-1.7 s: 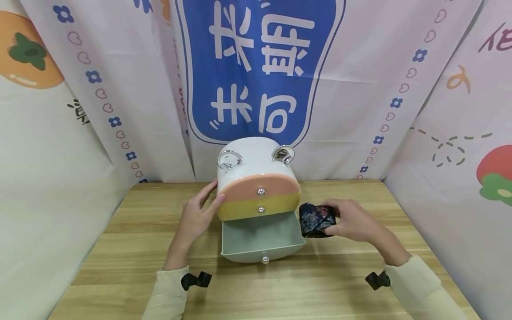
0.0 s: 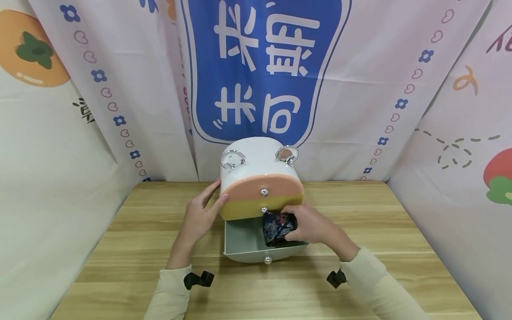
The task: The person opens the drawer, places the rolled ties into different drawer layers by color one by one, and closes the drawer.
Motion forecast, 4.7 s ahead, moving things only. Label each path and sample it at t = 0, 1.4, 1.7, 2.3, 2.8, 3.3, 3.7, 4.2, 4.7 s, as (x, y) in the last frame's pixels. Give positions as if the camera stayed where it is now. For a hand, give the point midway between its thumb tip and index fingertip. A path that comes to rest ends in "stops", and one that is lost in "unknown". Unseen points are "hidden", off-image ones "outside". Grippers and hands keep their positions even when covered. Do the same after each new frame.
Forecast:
rolled dark floral tie: (278, 228) (265, 234) (263, 235) (266, 235) stops
right hand: (275, 227) (260, 233) (258, 234) (262, 236) (271, 231) (273, 241) (270, 259) (266, 269) (263, 268)

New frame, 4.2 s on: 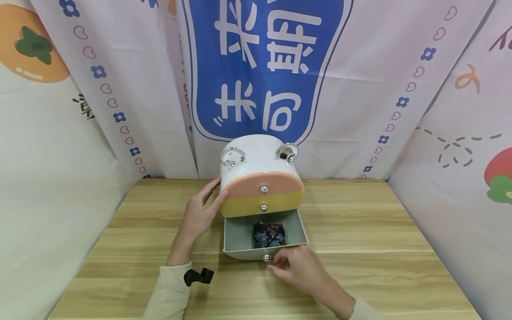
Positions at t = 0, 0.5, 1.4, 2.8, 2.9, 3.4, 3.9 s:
rolled dark floral tie: (269, 235) (269, 235) (269, 232) (267, 222) (267, 220) (268, 218) hidden
green drawer with silver knob: (264, 244) (264, 244) (264, 242) (262, 230) (262, 228) (261, 226) (259, 222)
right hand: (266, 267) (263, 266) (261, 261) (259, 245) (259, 244) (259, 240) (256, 234)

